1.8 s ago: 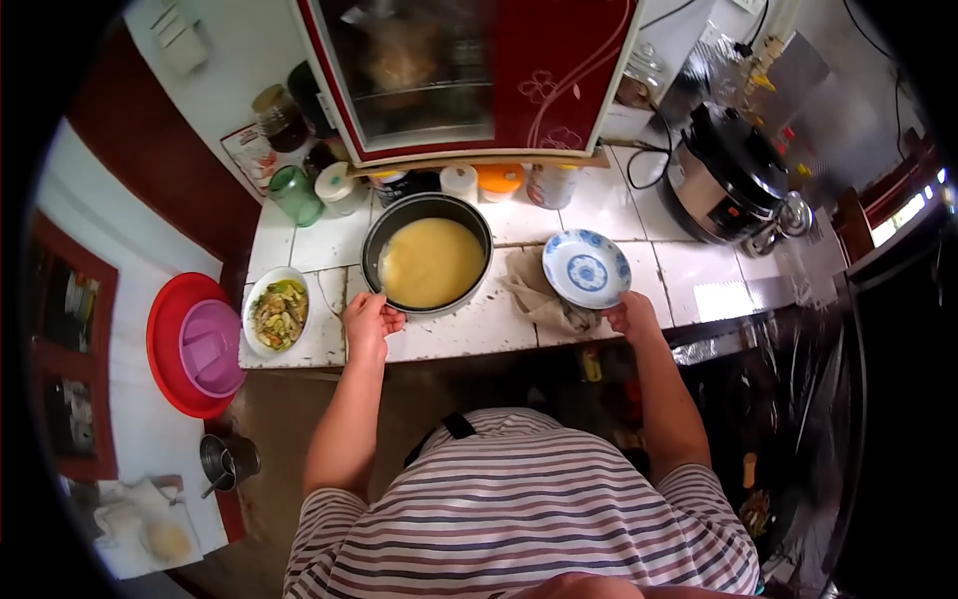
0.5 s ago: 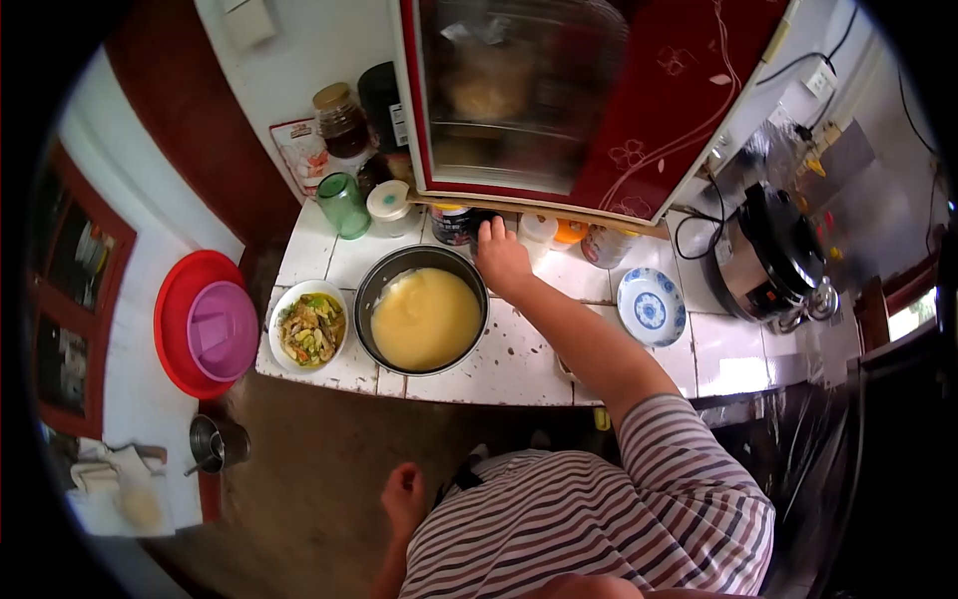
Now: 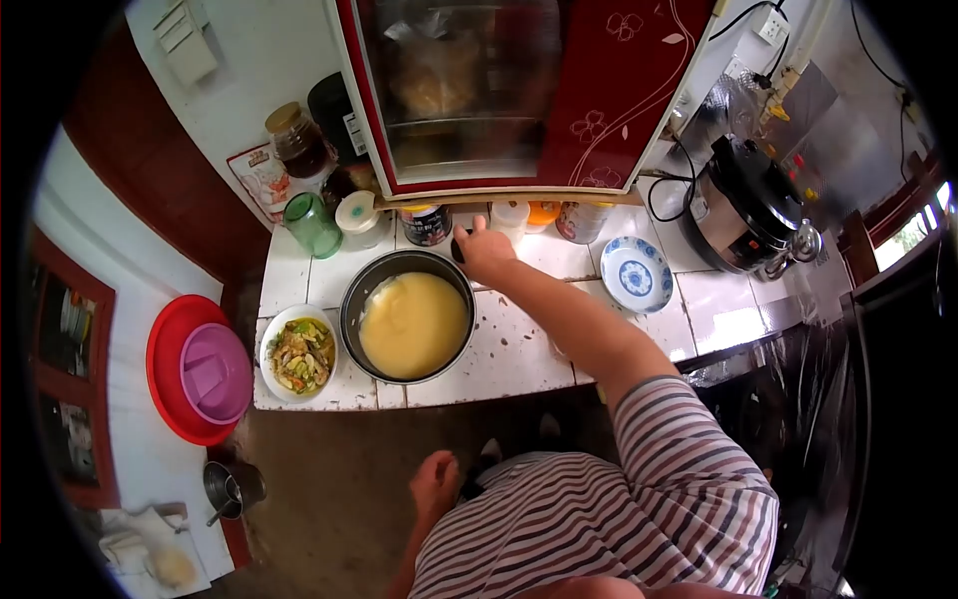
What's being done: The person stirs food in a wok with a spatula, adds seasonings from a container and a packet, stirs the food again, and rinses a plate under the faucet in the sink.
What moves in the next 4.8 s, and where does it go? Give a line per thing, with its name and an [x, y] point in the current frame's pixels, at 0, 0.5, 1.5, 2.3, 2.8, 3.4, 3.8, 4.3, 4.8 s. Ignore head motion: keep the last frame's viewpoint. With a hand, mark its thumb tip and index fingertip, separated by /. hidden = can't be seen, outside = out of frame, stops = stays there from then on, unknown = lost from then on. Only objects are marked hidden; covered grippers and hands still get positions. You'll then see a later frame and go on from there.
small seasoning jar with red label: [467, 247] [584, 386] [635, 431] [709, 463] [661, 347] stops
black jar lid: [463, 244] [592, 371] [678, 322] stops
clear packet of brown seasoning: hidden hidden [635, 430] [742, 465] [787, 456] [766, 493] [744, 576] [741, 592] [744, 553]
left hand: [448, 462]/[445, 456] [596, 404]/[580, 353] [632, 463]/[637, 404] [703, 489]/[717, 447] [665, 365]/[667, 326] [749, 489]/[769, 463] [735, 576]/[736, 571] outside [736, 562]/[740, 557]
right hand: [458, 264]/[463, 234] [578, 380]/[606, 352] [695, 313]/[704, 309] [761, 449]/[764, 446] [808, 459]/[807, 462] [782, 500]/[781, 502] [758, 585]/[758, 585] outside outside

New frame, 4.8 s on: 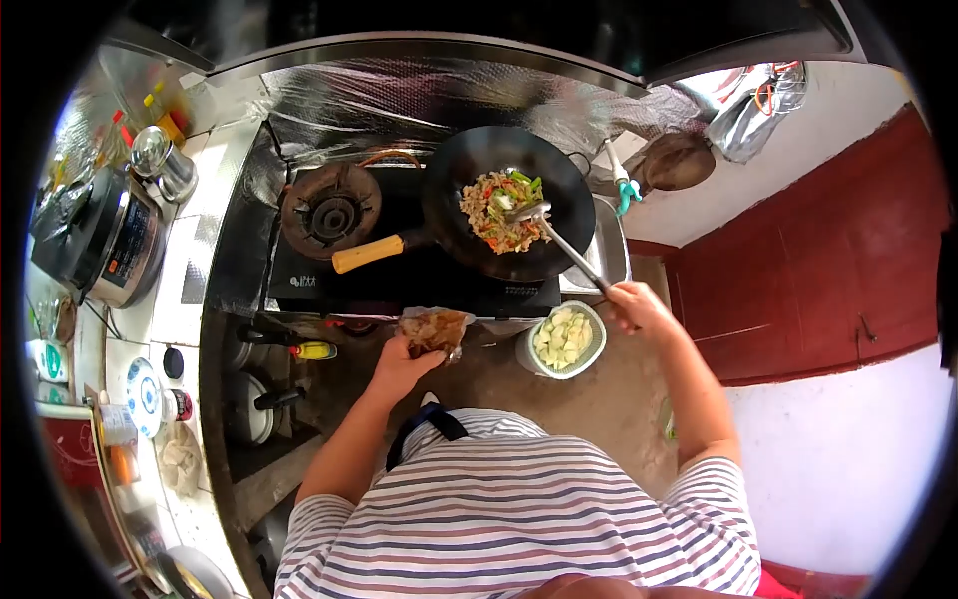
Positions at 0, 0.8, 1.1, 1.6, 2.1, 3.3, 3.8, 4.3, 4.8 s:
clear packet of brown seasoning: [434, 332] [396, 350] [410, 339] [404, 333] [391, 339] [398, 333] [392, 335] [405, 338] [413, 325]
metal spatula with wooden handle: [570, 252] [561, 195] [550, 204] [573, 236] [564, 227] [566, 234] [555, 222] [566, 167] [591, 255]
left hand: [441, 355]/[443, 336] [413, 371]/[410, 354] [427, 361]/[424, 343] [421, 355]/[418, 339] [408, 360]/[405, 347] [415, 352]/[412, 339] [408, 354]/[405, 343] [421, 359]/[418, 348] [425, 349]/[422, 338]
right hand: [608, 293]/[608, 301] [614, 222]/[612, 214] [598, 231]/[599, 224] [625, 236]/[624, 233] [626, 220]/[614, 213] [625, 223]/[623, 215] [612, 213]/[611, 210] [594, 181]/[607, 188] [644, 265]/[654, 285]

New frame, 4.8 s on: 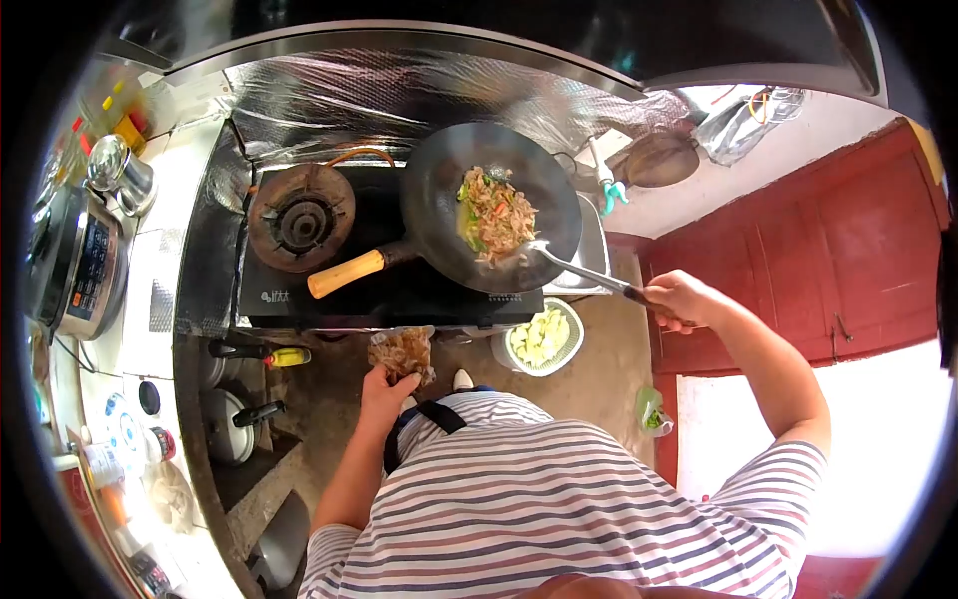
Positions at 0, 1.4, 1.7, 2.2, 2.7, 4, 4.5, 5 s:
clear packet of brown seasoning: [401, 352] [395, 364] [414, 359] [410, 372] [402, 388] [411, 368] [484, 336] [535, 318]
metal spatula with wooden handle: [587, 274] [589, 232] [570, 247] [525, 250] [554, 182] [560, 273] [552, 258] [552, 258]
left hand: [417, 377]/[412, 364] [409, 386]/[406, 375] [427, 383]/[424, 372] [425, 396]/[421, 382] [417, 409]/[414, 400] [422, 393]/[416, 380] [483, 358]/[484, 341] [515, 329]/[523, 322]
right hand: [645, 289]/[653, 310] [657, 253]/[647, 255] [622, 274]/[615, 274] [579, 277]/[567, 271] [599, 187]/[610, 191] [611, 326]/[608, 305] [540, 346]/[534, 316] [542, 331]/[538, 322]

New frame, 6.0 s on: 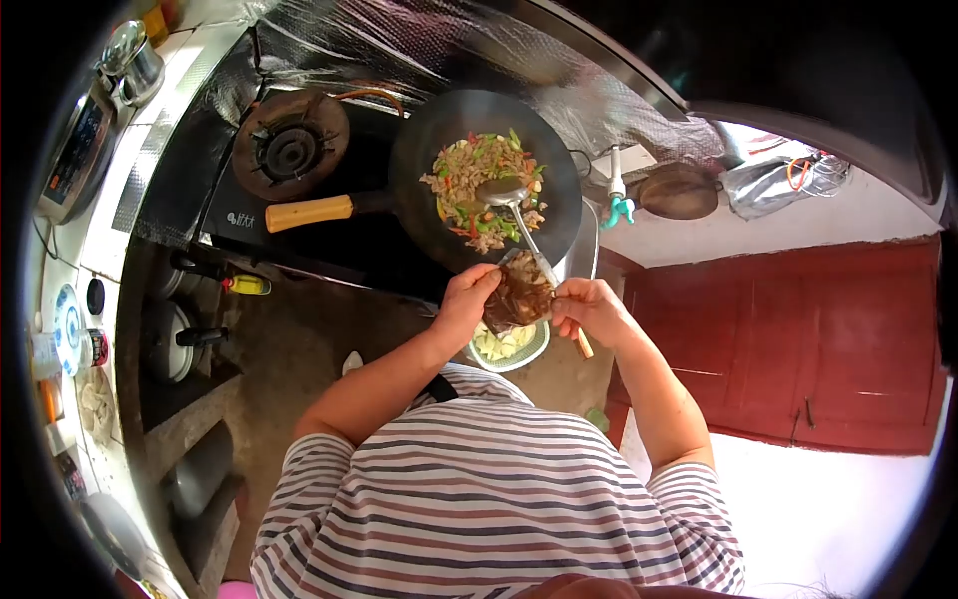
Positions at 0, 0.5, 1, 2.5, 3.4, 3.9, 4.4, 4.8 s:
clear packet of brown seasoning: [518, 294] [500, 299] [495, 295] [509, 250] [514, 227] [514, 226] [518, 233] [521, 230]
left hand: [499, 271]/[509, 272] [489, 278]/[495, 280] [477, 273]/[474, 276] [504, 258]/[503, 254] [503, 224]/[500, 222] [501, 217]/[502, 221] stops
right hand: [557, 305]/[553, 306] [521, 318]/[516, 321] [532, 305]/[515, 299] [516, 258]/[514, 258] [512, 216]/[514, 220] [507, 213]/[508, 218] [510, 218]/[512, 222] [512, 211]/[514, 215]

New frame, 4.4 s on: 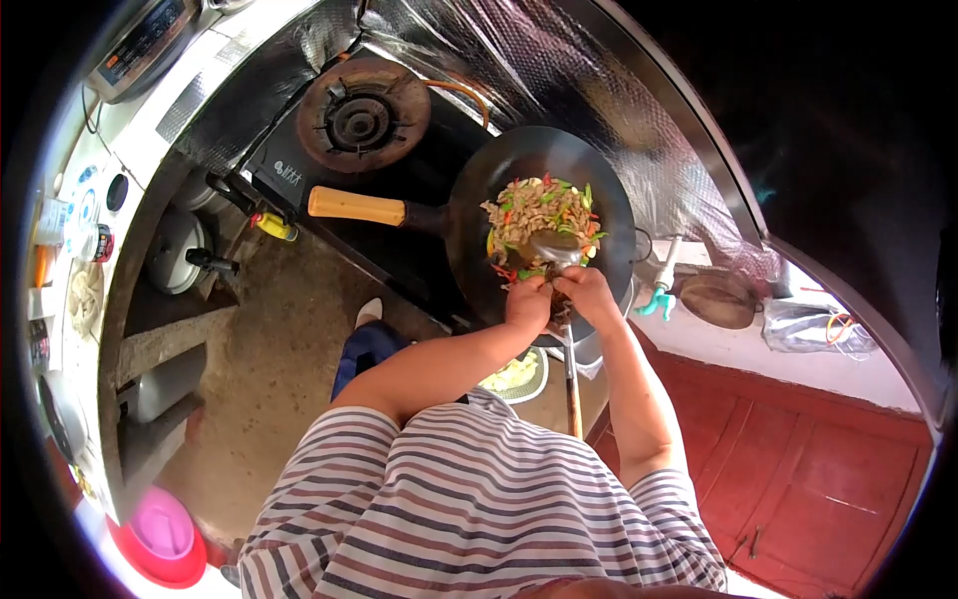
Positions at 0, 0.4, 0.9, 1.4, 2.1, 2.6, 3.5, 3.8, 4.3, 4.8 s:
clear packet of brown seasoning: [558, 299] [563, 299] [565, 290] [576, 295] [597, 323] [614, 327] [615, 336] [569, 345] [344, 423] [196, 472]
left hand: [550, 282]/[550, 283] [550, 278]/[550, 282] [559, 277]/[555, 271] [560, 280]/[555, 273] [590, 297]/[591, 295] [604, 298]/[612, 287] [614, 300]/[615, 296] [563, 307]/[560, 307] [318, 408]/[319, 410] [196, 484]/[191, 445]
right hand: [557, 282]/[557, 286] [561, 278]/[562, 281] [583, 283]/[585, 285] [604, 293]/[606, 303] [624, 329]/[622, 327] [646, 339]/[646, 332] [647, 343]/[643, 347] [595, 342]/[591, 343] [350, 409]/[356, 399] [181, 466]/[179, 457]

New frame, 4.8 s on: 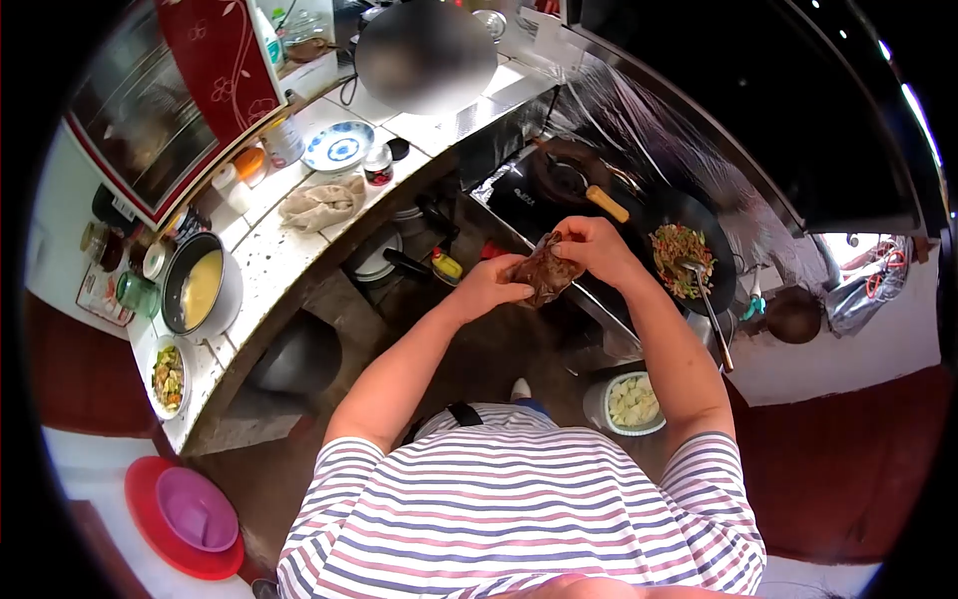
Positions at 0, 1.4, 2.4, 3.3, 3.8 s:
clear packet of brown seasoning: [546, 271] [370, 130] [379, 134] [386, 132] [380, 141]
left hand: [531, 289]/[535, 264] [353, 145]/[348, 141] [379, 159]/[365, 139] [391, 152]/[381, 137] [382, 152]/[365, 136]
right hand: [557, 247]/[555, 244] [381, 113]/[382, 111] [387, 124]/[388, 125] [389, 124]/[389, 128] [383, 135]/[381, 134]

